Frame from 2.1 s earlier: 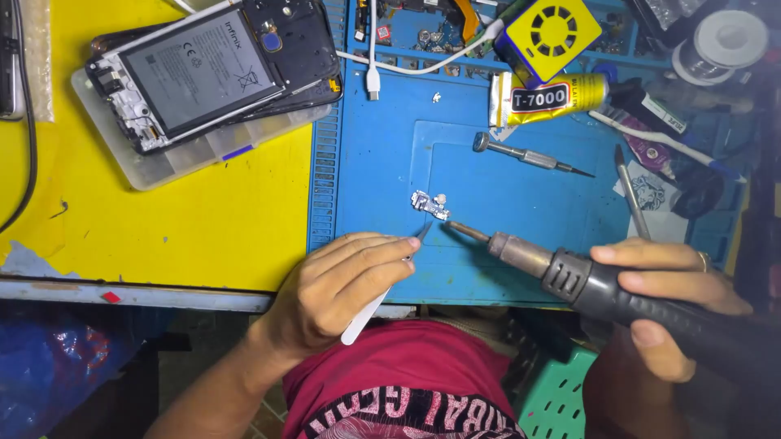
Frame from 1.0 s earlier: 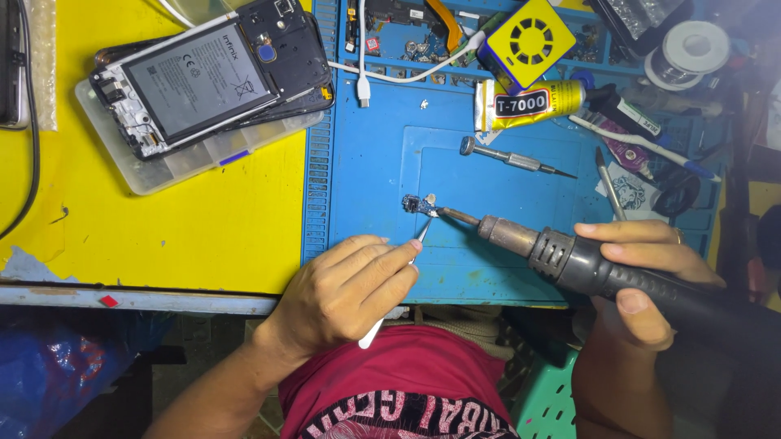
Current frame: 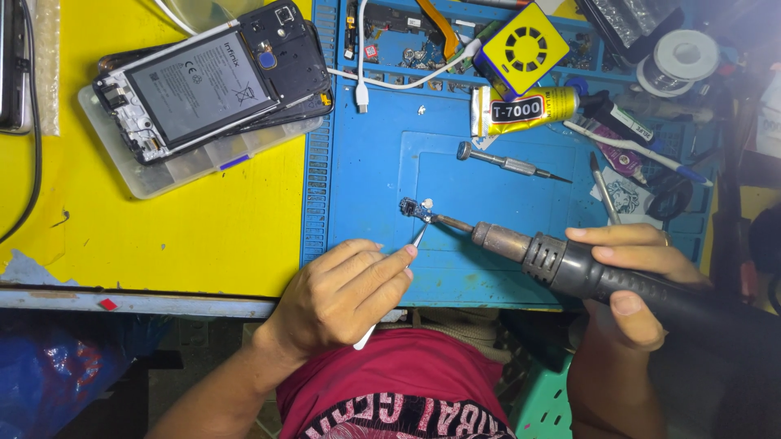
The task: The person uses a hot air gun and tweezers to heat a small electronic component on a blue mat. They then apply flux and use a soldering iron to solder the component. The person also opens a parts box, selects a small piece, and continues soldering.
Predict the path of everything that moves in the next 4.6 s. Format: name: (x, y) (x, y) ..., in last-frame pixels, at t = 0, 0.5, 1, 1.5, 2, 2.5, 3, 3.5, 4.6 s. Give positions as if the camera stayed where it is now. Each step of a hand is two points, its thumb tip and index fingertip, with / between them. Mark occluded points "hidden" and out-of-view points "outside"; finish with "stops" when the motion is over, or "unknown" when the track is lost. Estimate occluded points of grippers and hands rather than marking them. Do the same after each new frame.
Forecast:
left hand: (405, 272)/(404, 274) (403, 273)/(400, 276) (400, 270)/(395, 275) stops

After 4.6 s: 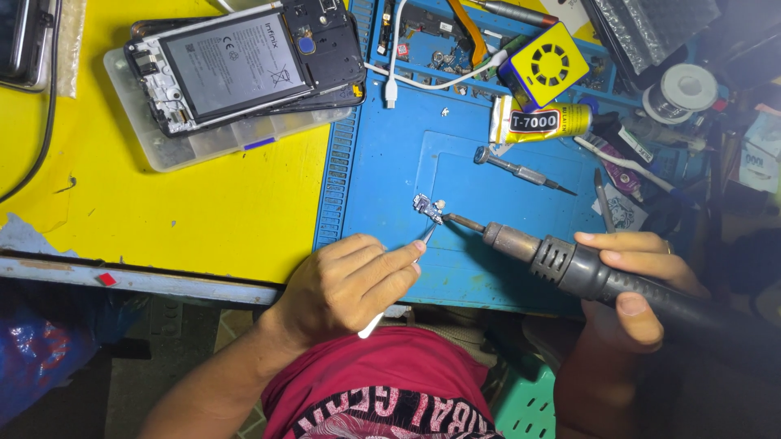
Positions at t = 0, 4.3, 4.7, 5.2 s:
metal tweezers: (398, 280) (487, 152) stops
small circuit board: (428, 207) (450, 219) (598, 158) (575, 190)
left hand: (417, 265)/(410, 270) (437, 225)/(440, 210) (574, 166)/(597, 146) (553, 203)/(573, 170)
right hand: (624, 292)/(608, 262) outside (619, 188)/(666, 164) (586, 206)/(616, 184)

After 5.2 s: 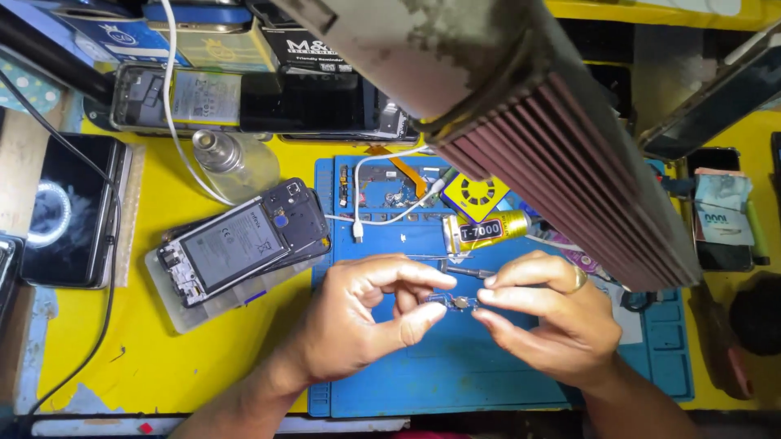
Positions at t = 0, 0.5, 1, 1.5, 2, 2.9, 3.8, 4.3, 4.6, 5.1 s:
small circuit board: (455, 302) (449, 316) (448, 318) (429, 280) (412, 333) (409, 331) (408, 342) (398, 362) stops
flux syringe with pink tip: hidden hidden hidden hidden hidden hidden (612, 231) (492, 389) (458, 385) (449, 382)
left hand: (439, 316)/(449, 287) (446, 310)/(443, 309) (441, 310)/(435, 306) (412, 285)/(413, 272) (402, 343)/(401, 327) (393, 340)/(386, 322) (392, 354)/(391, 331) (377, 374)/(376, 355) (383, 371)/(371, 351) (382, 368)/(373, 352)
right hand: (474, 311)/(486, 293) (461, 327)/(472, 308) (459, 329)/(471, 312) (452, 287)/(461, 277) (482, 246)/(488, 249) (609, 227)/(625, 266) (622, 263)/(623, 247) (560, 389)/(513, 419) (495, 395)/(481, 422) (483, 389)/(471, 425)

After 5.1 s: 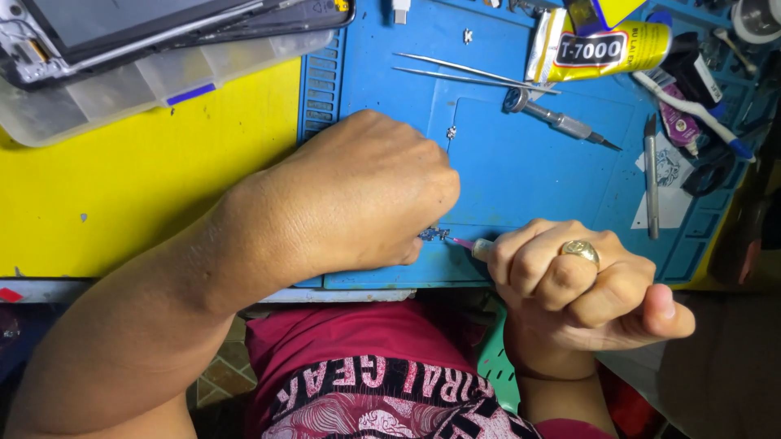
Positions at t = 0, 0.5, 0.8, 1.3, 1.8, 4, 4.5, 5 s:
small circuit board: (431, 233) (432, 235) (433, 234) (433, 235) (435, 235) (407, 221) stops
flux syringe with pink tip: (543, 268) (540, 271) (540, 273) (537, 271) (530, 274) hidden hidden (589, 88)
right hand: (655, 296)/(577, 328) (645, 299)/(568, 333) (643, 298)/(569, 334) (643, 299)/(565, 331) (634, 302)/(561, 335) unknown

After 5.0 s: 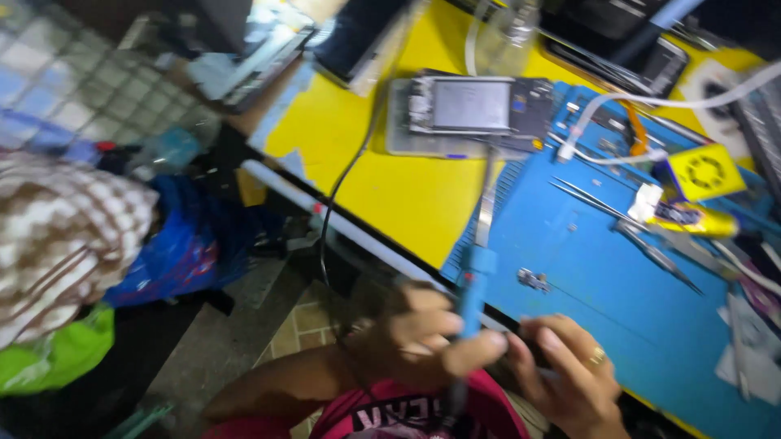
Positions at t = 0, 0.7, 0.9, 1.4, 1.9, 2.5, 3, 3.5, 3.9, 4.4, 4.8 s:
small circuit board: (533, 280) (533, 280) (537, 286) (523, 268) stops
blue-handled soldering iron: (478, 262) (634, 363) (614, 367) (596, 355) (570, 345) (566, 350) stops
left hand: (470, 330)/(488, 343) (523, 378)/(512, 391) (540, 276)/(547, 271) (523, 240)/(523, 244) (518, 235)/(517, 239) (519, 238)/(517, 239) (519, 236)/(517, 240) (519, 236)/(516, 241) (519, 242)/(516, 244) stops
right hand: (521, 348)/(548, 330) (636, 380)/(631, 358) (606, 403)/(619, 368) (597, 368)/(591, 352) (568, 357)/(557, 345) (562, 359)/(552, 349) (562, 356)/(552, 347) (564, 357)/(554, 351) (560, 362)/(553, 354) stops

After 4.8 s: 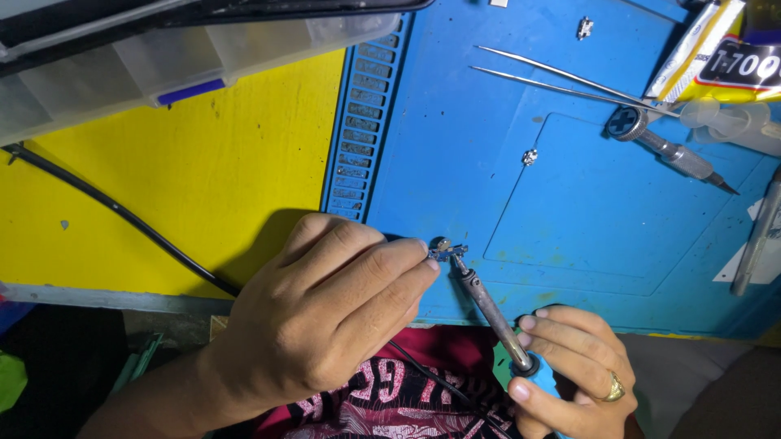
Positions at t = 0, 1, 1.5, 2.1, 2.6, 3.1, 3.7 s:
blue-handled soldering iron: (532, 371) (537, 372) (541, 378) (532, 378) (530, 374) (553, 384) (442, 418)
left hand: (433, 270)/(427, 269) (431, 268)/(425, 269) (431, 270)/(428, 268) (431, 272)/(430, 268) (434, 272)/(431, 269) (428, 272)/(431, 269) outside
right hand: (528, 406)/(514, 381) (534, 395)/(521, 383) (525, 386)/(521, 382) (521, 386)/(512, 383) (526, 387)/(510, 381) (550, 404)/(537, 389) (493, 371)/(481, 332)

